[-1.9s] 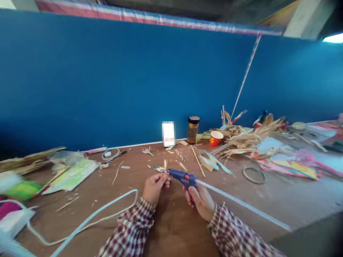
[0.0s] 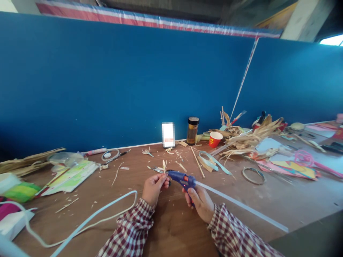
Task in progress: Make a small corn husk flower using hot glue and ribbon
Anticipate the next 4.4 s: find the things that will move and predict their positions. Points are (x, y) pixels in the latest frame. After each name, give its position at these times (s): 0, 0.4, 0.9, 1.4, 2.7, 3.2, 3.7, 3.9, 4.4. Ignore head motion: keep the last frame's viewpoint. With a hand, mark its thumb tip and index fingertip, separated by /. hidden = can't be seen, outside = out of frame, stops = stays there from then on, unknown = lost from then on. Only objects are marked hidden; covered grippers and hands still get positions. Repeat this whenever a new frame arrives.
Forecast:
blue hot glue gun: (184, 180) (191, 179) (251, 170) (259, 180) stops
corn husk flower: (163, 170) (163, 170) (162, 166) (129, 160) (144, 161) (146, 162) (151, 165) (155, 166) (157, 166)
small corn husk petal: (170, 153) (170, 153) (170, 153) (170, 153) hidden hidden (168, 158) (167, 161) (174, 160)
left hand: (168, 175)/(168, 177) (168, 175)/(168, 175) (164, 173)/(162, 171) (136, 164)/(133, 162) (149, 167)/(147, 166) (151, 167)/(149, 167) (157, 170)/(155, 169) (160, 171)/(158, 170) (162, 172)/(160, 171)
right hand: (189, 187)/(184, 193) (195, 191)/(194, 174) (258, 179)/(259, 171) (272, 191)/(268, 182) unknown

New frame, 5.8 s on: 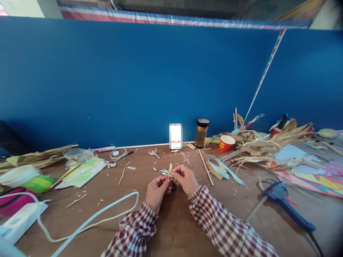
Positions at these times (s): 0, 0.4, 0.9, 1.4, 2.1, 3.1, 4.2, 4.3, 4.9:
corn husk flower: (168, 173) (169, 173) (169, 174) (169, 173) (169, 173) (162, 170) (169, 173) stops
left hand: (172, 179)/(170, 178) (172, 179)/(170, 179) (173, 180)/(171, 180) (173, 180)/(171, 179) (172, 179)/(171, 180) (166, 175)/(166, 176) (172, 179)/(170, 178) stops

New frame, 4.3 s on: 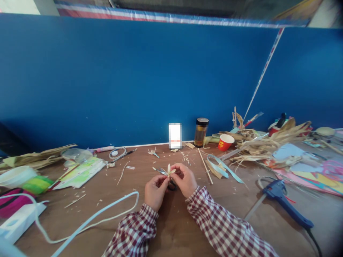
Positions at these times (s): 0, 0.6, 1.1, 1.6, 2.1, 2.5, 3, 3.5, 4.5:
right hand: (172, 174)/(171, 170) (170, 174)/(168, 169) (168, 179)/(170, 164) (170, 174)/(171, 174) (170, 174)/(170, 175) (170, 174)/(171, 175) (171, 175)/(169, 175) (172, 174)/(170, 176) (169, 176)/(168, 178)

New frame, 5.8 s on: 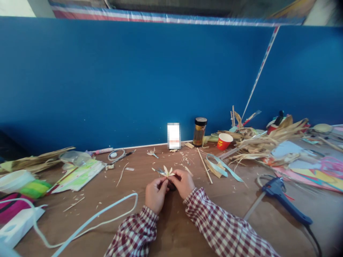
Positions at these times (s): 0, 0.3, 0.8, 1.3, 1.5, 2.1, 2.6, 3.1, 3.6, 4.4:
left hand: (168, 180)/(169, 178) (169, 179)/(168, 177) (168, 178)/(168, 177) (167, 179)/(167, 178) (168, 180)/(168, 178) (168, 179)/(169, 177) (166, 178)/(165, 175) (166, 178)/(165, 177) (165, 178)/(165, 178) (165, 177)/(163, 171)

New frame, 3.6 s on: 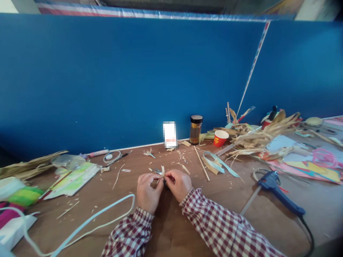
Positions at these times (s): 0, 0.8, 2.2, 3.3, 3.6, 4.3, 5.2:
left hand: (162, 178)/(162, 178) (161, 177)/(159, 170) (161, 178)/(162, 174) (162, 179)/(163, 175) (162, 179)/(165, 176) (163, 182)/(171, 176) (158, 177)/(158, 169)

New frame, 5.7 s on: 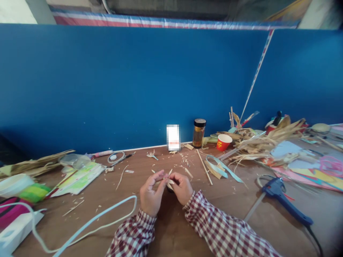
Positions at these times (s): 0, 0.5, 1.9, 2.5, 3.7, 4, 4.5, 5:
corn husk flower: (169, 180) (169, 176) (167, 173) (166, 174) (162, 173) (157, 172) (167, 177) (167, 174)
left hand: (166, 180)/(163, 172) (165, 180)/(161, 167) (167, 178)/(169, 176) (168, 180)/(169, 180) (165, 178)/(166, 177) (160, 176)/(161, 174) (169, 182)/(168, 183) (168, 180)/(169, 180)
right hand: (167, 180)/(166, 183) (169, 176)/(169, 179) (169, 177)/(174, 175) (168, 179)/(173, 177) (175, 168)/(175, 170) (194, 164)/(197, 166) (177, 191)/(176, 185) (165, 182)/(163, 181)

